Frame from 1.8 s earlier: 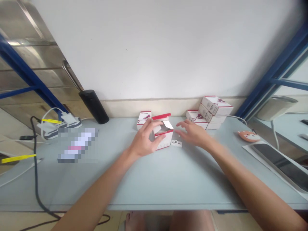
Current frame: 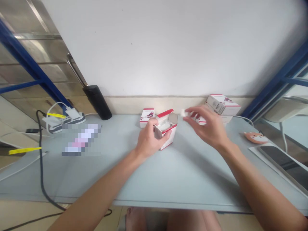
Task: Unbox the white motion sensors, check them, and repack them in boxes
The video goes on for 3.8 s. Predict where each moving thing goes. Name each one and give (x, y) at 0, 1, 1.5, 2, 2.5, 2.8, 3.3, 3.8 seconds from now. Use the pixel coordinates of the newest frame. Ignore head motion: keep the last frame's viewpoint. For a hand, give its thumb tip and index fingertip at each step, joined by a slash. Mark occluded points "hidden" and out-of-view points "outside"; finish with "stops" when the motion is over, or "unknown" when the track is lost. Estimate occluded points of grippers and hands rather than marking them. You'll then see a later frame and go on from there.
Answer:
white and red product box: (167, 132) (169, 130) (169, 132) (170, 134) (169, 136) (168, 136) (170, 135) (163, 125)
small white mounting bracket: (184, 114) (166, 133) (167, 128) hidden hidden hidden hidden hidden
left hand: (168, 132)/(157, 127) (172, 136)/(166, 127) (169, 133)/(168, 127) (170, 131)/(169, 122) (167, 133)/(161, 121) (168, 134)/(164, 120) (167, 132)/(167, 122) (151, 120)/(151, 118)
right hand: (183, 125)/(182, 122) (174, 133)/(171, 133) (183, 124)/(179, 122) (178, 124)/(175, 119) (177, 125)/(176, 121) (178, 124)/(176, 125) (175, 128)/(176, 128) (167, 139)/(169, 116)

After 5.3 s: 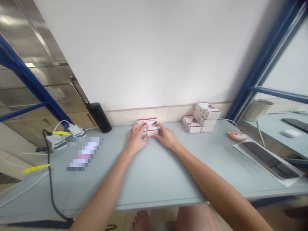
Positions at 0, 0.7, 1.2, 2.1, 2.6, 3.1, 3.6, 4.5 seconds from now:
white and red product box: (192, 124) (186, 122) (175, 123) (168, 137) (170, 138) (167, 134) (165, 132) (163, 132)
left hand: (146, 135)/(149, 126) (146, 135)/(147, 127) (153, 133)/(152, 125) (171, 149)/(169, 134) (170, 147)/(171, 141) (167, 146)/(162, 129) (164, 142)/(161, 134) (160, 139)/(161, 131)
right hand: (154, 135)/(156, 125) (187, 130)/(185, 123) (180, 123)/(178, 124) (175, 127)/(175, 132) (173, 128)/(172, 126) (174, 133)/(172, 133) (170, 134)/(169, 132) (171, 139)/(166, 137)

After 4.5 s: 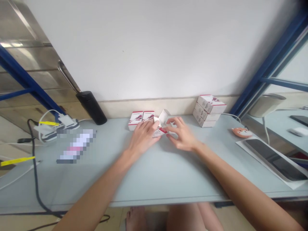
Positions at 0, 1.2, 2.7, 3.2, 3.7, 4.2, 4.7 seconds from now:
white and red product box: (160, 126) (163, 126) (180, 120) (172, 120) stops
white motion sensor: hidden hidden (199, 103) (169, 125) (169, 130) (162, 130) (165, 133)
clear plastic bag: hidden hidden (192, 103) (171, 121) (176, 109) (177, 116) (172, 117)
left hand: (157, 133)/(159, 125) (158, 136)/(163, 126) (177, 125)/(182, 116) (166, 124)/(169, 123) (165, 127)/(169, 127) (161, 124)/(167, 125) (161, 131)/(170, 128)
right hand: (169, 134)/(163, 131) (169, 128)/(165, 127) (212, 107)/(211, 108) (182, 113)/(183, 115) (192, 86)/(191, 87) (182, 110)/(182, 108) (172, 120)/(171, 125)

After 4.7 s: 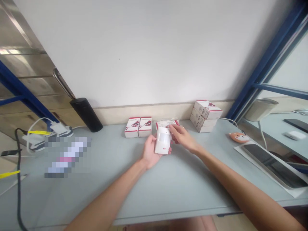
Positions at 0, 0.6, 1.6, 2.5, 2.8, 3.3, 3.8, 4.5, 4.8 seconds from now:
white motion sensor: (163, 141) (161, 147) (161, 152) (158, 155) (159, 154) (159, 155) (154, 150) (150, 148) (147, 142)
left hand: (158, 138)/(167, 135) (158, 141)/(167, 150) (157, 145)/(167, 153) (153, 148)/(166, 154) (154, 148)/(167, 153) (153, 149)/(165, 152) (149, 143)/(159, 147) (146, 140)/(156, 144) (143, 138)/(152, 137)

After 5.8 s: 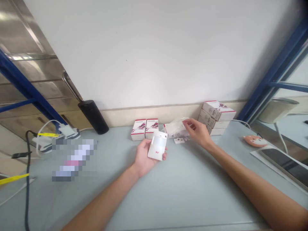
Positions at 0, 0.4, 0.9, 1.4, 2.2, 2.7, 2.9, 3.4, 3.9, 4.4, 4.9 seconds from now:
white motion sensor: (157, 146) (157, 146) (158, 145) (158, 144) (162, 145) (165, 140) (164, 138) (164, 139) (163, 140) (158, 138) (155, 134)
clear plastic bag: (176, 127) (174, 127) (169, 126) (171, 125) (171, 123) (165, 128) (161, 129) (163, 134) (163, 138) (156, 135) (152, 133)
left hand: (153, 141)/(162, 140) (153, 141)/(162, 140) (154, 139)/(158, 131) (155, 139)/(158, 129) (158, 140)/(159, 135) (161, 140)/(162, 133) (162, 142)/(162, 136) (165, 147)/(163, 137) (165, 147)/(162, 135) (154, 133)/(157, 130) (151, 132)/(152, 128)
right hand: (185, 124)/(184, 124) (183, 125)/(182, 125) (181, 124)/(180, 125) (182, 125)/(182, 125) (167, 142)/(164, 138) (165, 148)/(164, 141) (167, 143)/(165, 136) (167, 147)/(165, 142) (166, 153)/(163, 145) (168, 143)/(165, 133) (168, 137)/(169, 133)

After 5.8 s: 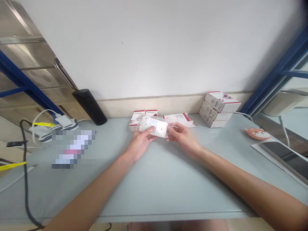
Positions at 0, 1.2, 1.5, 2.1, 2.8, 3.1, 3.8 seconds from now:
white and red product box: (177, 119) (177, 119) (177, 119) (177, 119) (184, 117) (183, 115) (164, 122)
white motion sensor: (156, 127) (161, 133) (162, 130) (153, 136) (198, 109) (195, 108) hidden
clear plastic bag: (154, 126) (159, 134) (160, 130) (154, 136) (196, 109) (194, 107) hidden
left hand: (154, 127)/(152, 119) (152, 125)/(162, 127) (160, 138)/(164, 126) (150, 125)/(153, 137) (181, 122)/(177, 111) (180, 123)/(179, 109) (164, 132)/(155, 119)
right hand: (166, 127)/(166, 127) (171, 123)/(174, 130) (171, 126)/(173, 130) (164, 140)/(169, 133) (191, 114)/(197, 97) (190, 114)/(197, 100) (178, 118)/(172, 114)

